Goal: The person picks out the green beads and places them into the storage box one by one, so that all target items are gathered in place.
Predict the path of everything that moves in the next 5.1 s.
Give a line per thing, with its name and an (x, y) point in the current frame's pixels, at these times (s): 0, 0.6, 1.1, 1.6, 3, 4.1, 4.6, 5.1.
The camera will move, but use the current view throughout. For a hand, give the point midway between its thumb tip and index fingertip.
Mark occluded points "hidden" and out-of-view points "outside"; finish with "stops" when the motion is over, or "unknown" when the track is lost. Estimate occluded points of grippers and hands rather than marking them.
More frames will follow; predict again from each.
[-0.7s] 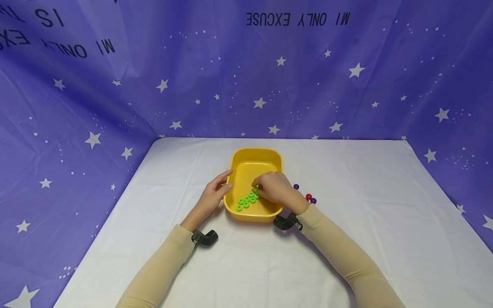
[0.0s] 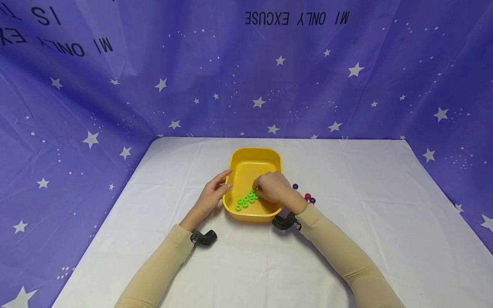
green bead: (297, 201) (297, 201) (297, 201) (297, 201) (296, 201) (298, 194) (292, 181) (277, 175)
right hand: (254, 192) (253, 191) (259, 182) (285, 178) (296, 202) (298, 195) (291, 182) (275, 175)

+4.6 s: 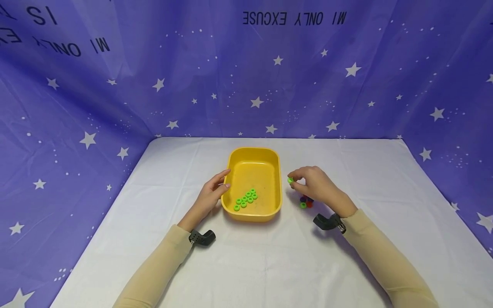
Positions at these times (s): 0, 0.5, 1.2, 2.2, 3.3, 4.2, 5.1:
green bead: (290, 181) (275, 174) (255, 179) (257, 189) stops
right hand: (289, 182) (274, 175) (253, 181) (256, 190) (257, 192) (264, 179) (303, 194)

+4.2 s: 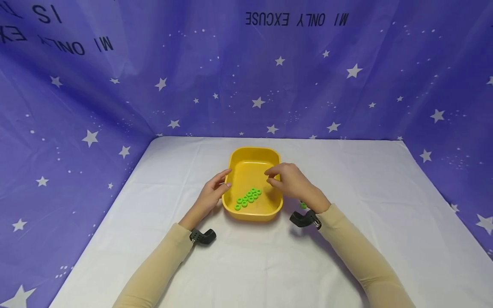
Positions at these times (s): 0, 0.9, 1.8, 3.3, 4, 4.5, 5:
green bead: (303, 205) (303, 205) (303, 205) (301, 198) (280, 178) (261, 176) (255, 181)
right hand: (266, 179) (304, 194) (303, 207) (301, 200) (278, 179) (258, 178) (252, 183)

